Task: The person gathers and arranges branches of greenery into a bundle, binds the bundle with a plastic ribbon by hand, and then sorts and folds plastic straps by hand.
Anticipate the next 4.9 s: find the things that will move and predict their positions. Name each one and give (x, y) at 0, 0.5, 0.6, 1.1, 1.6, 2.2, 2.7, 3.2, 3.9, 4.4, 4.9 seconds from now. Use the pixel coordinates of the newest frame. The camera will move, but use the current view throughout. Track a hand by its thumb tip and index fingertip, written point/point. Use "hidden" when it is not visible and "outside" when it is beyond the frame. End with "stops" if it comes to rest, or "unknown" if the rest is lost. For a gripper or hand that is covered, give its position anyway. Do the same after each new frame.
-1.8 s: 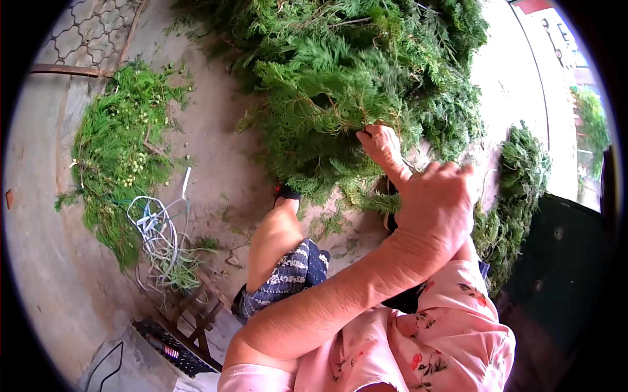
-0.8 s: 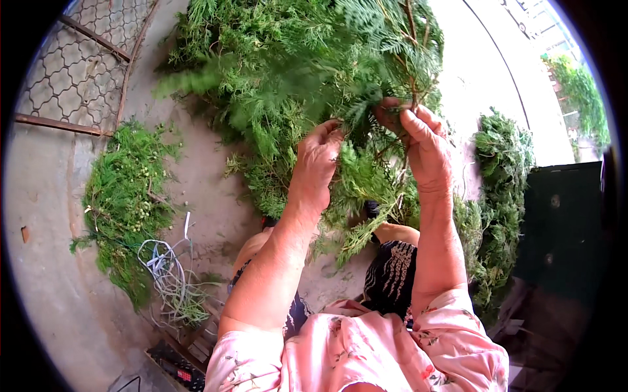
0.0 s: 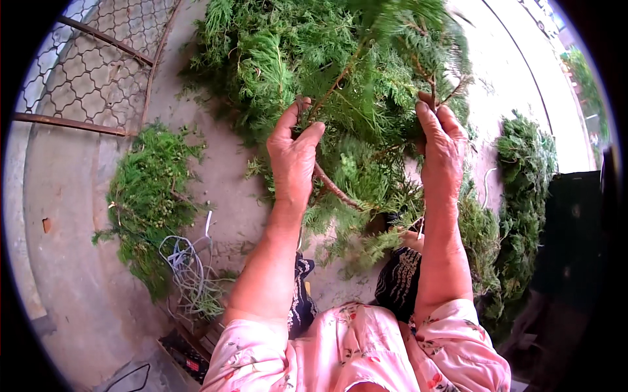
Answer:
bunch of green cypress branches: (363, 93) (358, 115) (355, 116) (364, 122) (402, 144) (400, 134) (391, 134) (394, 137) (388, 135) (366, 144) (380, 138)
left hand: (321, 126)/(309, 102) (345, 144)/(332, 99) (342, 150)/(325, 98) (317, 141)/(291, 75) (366, 187)/(403, 161) (368, 138)/(305, 98) (394, 180)/(389, 148) (381, 169)/(383, 154) (394, 188)/(396, 174) (357, 169)/(364, 175) (360, 195)/(370, 202)
right hand: (423, 105)/(420, 98) (362, 157)/(369, 120) (377, 151)/(373, 122) (416, 128)/(410, 120) (427, 121)/(417, 119) (405, 122)/(390, 115) (393, 133)/(374, 123) (373, 148)/(365, 138) (390, 159)/(381, 145) (442, 112)/(440, 113) (405, 144)/(400, 138)

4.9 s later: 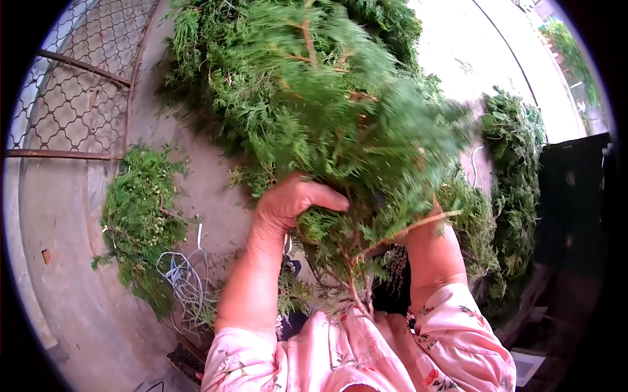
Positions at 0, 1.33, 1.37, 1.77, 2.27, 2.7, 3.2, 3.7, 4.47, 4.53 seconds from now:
bunch of green cypress branches: (348, 132) (318, 126) (316, 127) (252, 114) (305, 129) (296, 126) (278, 125) (262, 131) (242, 135) (232, 135)
small dark green cypress sprig: hidden (424, 95) (424, 95) (443, 100) (343, 113) (293, 112) (262, 124) (204, 129) (156, 143) (147, 151)
left hand: (328, 193)/(345, 198) (289, 146)/(291, 133) (288, 141)/(289, 131) (255, 126)/(231, 114) (301, 148)/(301, 138) (304, 150)/(319, 138) (319, 138)/(305, 116) (243, 117)/(267, 113) (204, 136)/(216, 124) (194, 137)/(202, 121)
right hand: (378, 134)/(373, 129) (457, 103)/(456, 93) (459, 102)/(457, 91) (480, 101)/(485, 88) (391, 87)/(384, 67) (356, 100)/(357, 72) (344, 110)/(341, 84) (283, 190)/(287, 124) (262, 187)/(260, 149) (261, 191)/(261, 153)

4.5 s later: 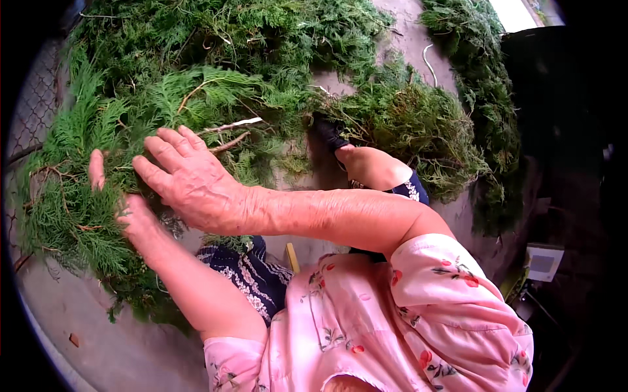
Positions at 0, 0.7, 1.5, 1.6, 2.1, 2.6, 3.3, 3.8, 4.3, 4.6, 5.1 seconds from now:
bunch of green cypress branches: (123, 147) (121, 174) (104, 174) (102, 172) (100, 185) (109, 218) (104, 239) (108, 237) (107, 229) stops
small dark green cypress sprig: (69, 208) (69, 239) (77, 197) (75, 197) (75, 215) (107, 297) (103, 307) (106, 308) (103, 302) stops
small green cypress frond: hidden hidden (322, 27) (230, 5) (124, 157) hidden hidden hidden hidden hidden hidden
cypress branch with thin grey stem: hidden hidden hidden hidden hidden hidden (255, 69) (258, 69) (261, 70) (263, 70) (245, 55)
left hand: (96, 169)/(102, 147) (84, 194)/(78, 172) (95, 165)/(101, 137) (108, 162)/(111, 141) (113, 179)/(114, 148) (85, 245)/(78, 232) (99, 263)/(96, 267) (103, 266)/(104, 268) (104, 263)/(104, 265) (107, 263)/(104, 264) (110, 264)/(105, 264)
right hand: (169, 188)/(144, 153) (343, 111)/(345, 111) (323, 73)/(323, 72) (254, 70)/(252, 56) (194, 131)/(162, 131) (271, 92)/(272, 84) (271, 114)/(275, 112) (273, 97)/(257, 82) (264, 111)/(259, 97) (270, 96)/(272, 94) (237, 83)/(240, 80)

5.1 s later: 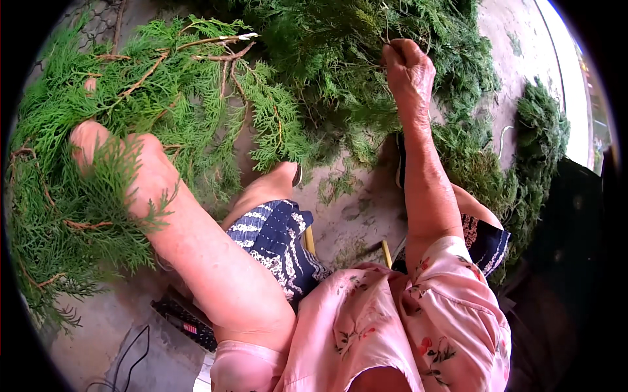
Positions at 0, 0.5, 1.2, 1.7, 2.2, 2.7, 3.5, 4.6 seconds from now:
bunch of green cypress branches: (123, 113) (124, 114) (124, 123) (129, 118) (135, 112) (148, 97) (165, 64) (165, 66)
small dark green cypress sprig: (69, 218) (74, 217) (72, 222) (74, 219) (77, 212) (68, 194) (64, 145) (70, 144)
cypress branch with thin grey stem: (383, 24) (398, 51) (398, 51) (398, 51) (398, 51) (398, 51) (372, 1) outside
left hand: (98, 161)/(91, 158) (112, 154)/(104, 147) (123, 155)/(111, 143) (131, 154)/(117, 136) (134, 153)/(118, 131) (130, 140)/(113, 124) (164, 97)/(153, 67) (154, 39)/(158, 54)
right hand: (389, 47)/(391, 46) (347, 58)/(344, 54) (311, 112)/(321, 103) (289, 117)/(293, 105) (295, 127)/(307, 106) (306, 92)/(311, 83) (371, 39)/(376, 34) (191, 137)/(163, 76)

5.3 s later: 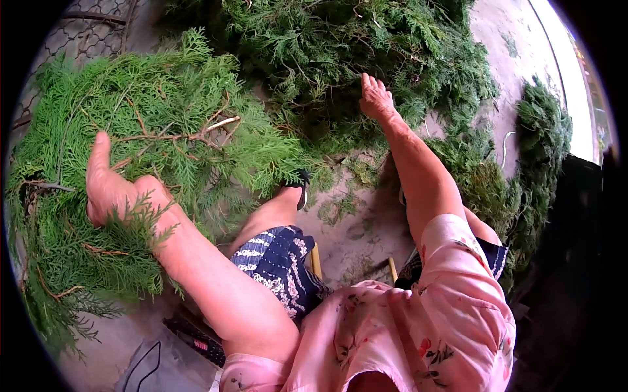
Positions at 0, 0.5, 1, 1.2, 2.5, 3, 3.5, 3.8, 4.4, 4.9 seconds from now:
bunch of green cypress branches: (137, 152) (141, 157) (140, 158) (144, 157) (151, 155) (158, 154) (161, 148) (165, 142) (174, 119) (164, 103)
small dark green cypress sprig: (86, 250) (90, 248) (92, 249) (93, 246) (91, 234) (82, 236) (82, 230) (86, 232) (74, 203) (102, 150)
cypress branch with thin grey stem: (108, 113) (115, 117) (117, 124) (125, 119) (129, 120) (137, 108) (146, 94) (146, 93) (181, 53) (175, 47)
dark cypress branches with long bare stem: hidden (329, 101) (320, 100) hidden hidden (318, 118) (315, 134) (365, 116) (380, 91) (430, 62)
left hand: (102, 129)/(96, 181) (107, 129)/(106, 162) (108, 132)/(110, 159) (113, 131)/(112, 151) (117, 130)/(112, 167) (114, 126)/(114, 140) (115, 120)/(115, 132) (115, 121)/(116, 130) (149, 92)/(139, 97) (186, 76)/(176, 77)
right hand: (366, 95)/(366, 76) (376, 113)/(383, 102) (319, 116)/(330, 104) (329, 125)/(336, 96) (403, 94)/(405, 83) (305, 167)/(316, 151) (306, 179)/(319, 164) (363, 141)/(372, 130) (383, 114)/(391, 99) (437, 92)/(437, 81)

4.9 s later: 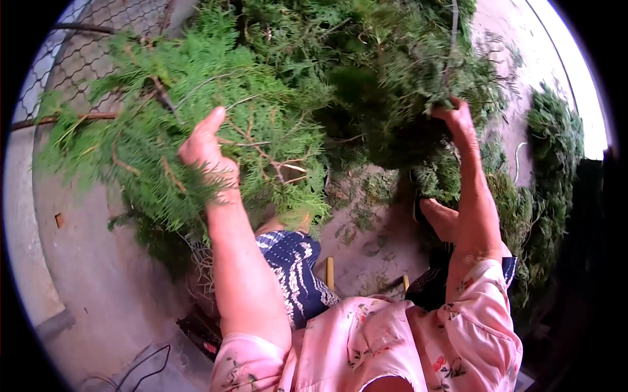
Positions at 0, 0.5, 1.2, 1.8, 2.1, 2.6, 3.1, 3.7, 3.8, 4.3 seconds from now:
bunch of green cypress branches: (201, 127) (270, 115) (286, 120) (491, 109) (505, 220) (478, 221) (480, 214) stops
small dark green cypress sprig: (152, 157) (205, 133) hidden hidden hidden hidden hidden hidden hidden hidden
dark cypress branches with long bare stem: (427, 83) (325, 68) (329, 82) hidden hidden hidden hidden hidden hidden hidden
left hand: (219, 108)/(211, 107) (237, 104)/(240, 99) (212, 96)/(220, 80) (282, 84)/(273, 68) (253, 187)/(246, 178) (256, 204)/(249, 193) (287, 193)/(276, 181) (274, 197)/(264, 185) (274, 197)/(263, 185) (275, 204)/(269, 191)
right hand: (432, 111)/(433, 101) (317, 116)/(333, 67) (310, 167)/(322, 127) (577, 192)/(576, 184) (536, 241)/(527, 234) (497, 257)/(487, 261) (494, 267)/(502, 274) (484, 237)/(496, 225) (484, 236)/(496, 225) (489, 242)/(498, 232)

